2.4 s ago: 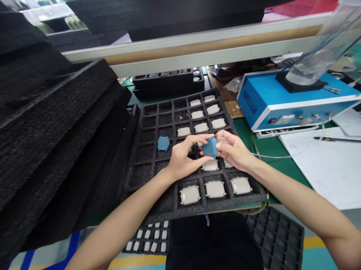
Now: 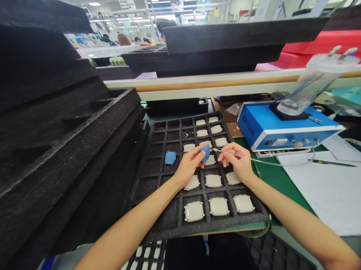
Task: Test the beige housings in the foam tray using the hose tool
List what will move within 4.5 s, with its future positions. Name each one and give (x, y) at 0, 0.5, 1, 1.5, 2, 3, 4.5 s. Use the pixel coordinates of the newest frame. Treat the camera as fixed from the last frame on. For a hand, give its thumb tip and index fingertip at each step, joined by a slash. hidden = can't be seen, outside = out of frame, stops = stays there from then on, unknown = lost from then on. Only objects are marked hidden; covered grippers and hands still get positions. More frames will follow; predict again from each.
clear hose with metal nozzle: (265, 163) (264, 161) (263, 161) (264, 160) (268, 160) (266, 160) (273, 161)
left hand: (207, 152)/(210, 144) (210, 154)/(211, 146) (210, 155)/(212, 146) (210, 155)/(212, 146) (210, 154)/(211, 146) (210, 154)/(211, 146) (206, 149)/(210, 152)
right hand: (223, 152)/(223, 153) (222, 153)/(221, 155) (222, 154)/(222, 155) (222, 154)/(221, 156) (222, 154)/(221, 155) (223, 155)/(220, 155) (229, 140)/(222, 146)

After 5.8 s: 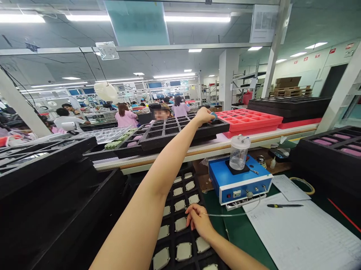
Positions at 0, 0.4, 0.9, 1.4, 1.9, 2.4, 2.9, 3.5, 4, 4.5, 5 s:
blue watch housing: (214, 116) (215, 119) (215, 121) stops
blue watch housing: (145, 229) (145, 229) (145, 229) (145, 229) (145, 229) (145, 229) (145, 229) (145, 231) (144, 232) (171, 217) (179, 217)
clear hose with metal nozzle: (227, 215) (228, 215) (226, 214) (232, 217) (227, 218) (230, 228) stops
left hand: (215, 108)/(214, 108) (221, 115)/(219, 115) (219, 119)/(219, 119) (190, 197)/(193, 196) (163, 198)/(161, 195) (168, 192)/(167, 189) (180, 208)/(178, 205) (165, 215)/(168, 210) (146, 239)/(152, 225) (174, 213)/(171, 211) (181, 219)/(183, 211)
right hand: (187, 207)/(186, 214) (188, 210)/(185, 215) (188, 210)/(185, 215) (189, 209)/(188, 217) (189, 209)/(188, 207) (186, 212)/(186, 217) stops

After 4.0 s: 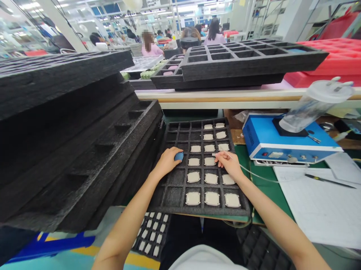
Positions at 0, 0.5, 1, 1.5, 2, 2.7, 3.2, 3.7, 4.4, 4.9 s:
blue watch housing: (179, 157) (202, 153) (209, 154) (209, 155) (205, 155) (204, 159) (205, 158) (210, 155) stops
clear hose with metal nozzle: (264, 179) (263, 180) (263, 181) (263, 180) (263, 185) (264, 199) stops
left hand: (180, 161)/(184, 154) (206, 152)/(202, 149) (212, 157)/(212, 152) (211, 158)/(212, 153) (207, 154)/(212, 154) (207, 157)/(213, 158) (208, 156)/(213, 157) (210, 155)/(211, 153) (211, 158)/(212, 155) (213, 159)/(214, 156)
right hand: (215, 154)/(216, 158) (215, 153)/(217, 157) (216, 154)/(217, 157) (216, 155)/(217, 159) (215, 158)/(215, 160) (211, 167)/(208, 167) (212, 165)/(208, 165) (214, 157)/(214, 154) stops

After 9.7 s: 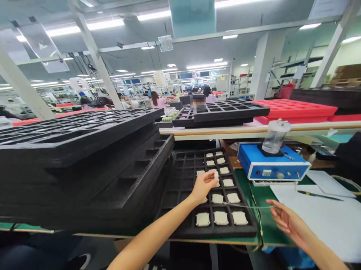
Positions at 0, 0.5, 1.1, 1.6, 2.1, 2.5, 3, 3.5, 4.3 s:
clear hose with metal nozzle: (257, 207) (251, 178) (248, 183) (246, 181) (246, 181) (245, 181) (243, 181) (243, 181) (252, 183)
beige watch housing: (215, 176) (209, 173) (212, 181) (212, 185) stops
left hand: (220, 180)/(218, 173) (208, 171)/(211, 171) (214, 178)/(216, 175) (217, 189)/(216, 182) (218, 189)/(216, 179) (219, 189)/(218, 178) stops
right hand: (270, 199)/(265, 200) (225, 170)/(222, 171) (224, 178)/(223, 178) (221, 179)/(221, 180) (222, 179)/(221, 180) (223, 180)/(222, 181) stops

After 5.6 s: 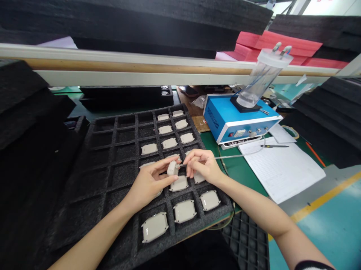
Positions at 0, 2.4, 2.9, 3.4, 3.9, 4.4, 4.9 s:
clear hose with metal nozzle: (230, 157) (231, 160) (232, 162) (235, 160) (236, 161) (231, 160) (230, 162)
beige watch housing: (173, 169) (145, 135) stops
beige watch housing: hidden hidden hidden hidden (160, 163) (162, 161) (167, 163)
right hand: (189, 165)/(185, 165) (193, 159)/(191, 155) (193, 160)/(190, 157) (192, 160)/(190, 159) (193, 158)/(189, 158) (191, 158)/(189, 159) (190, 160)/(188, 162)

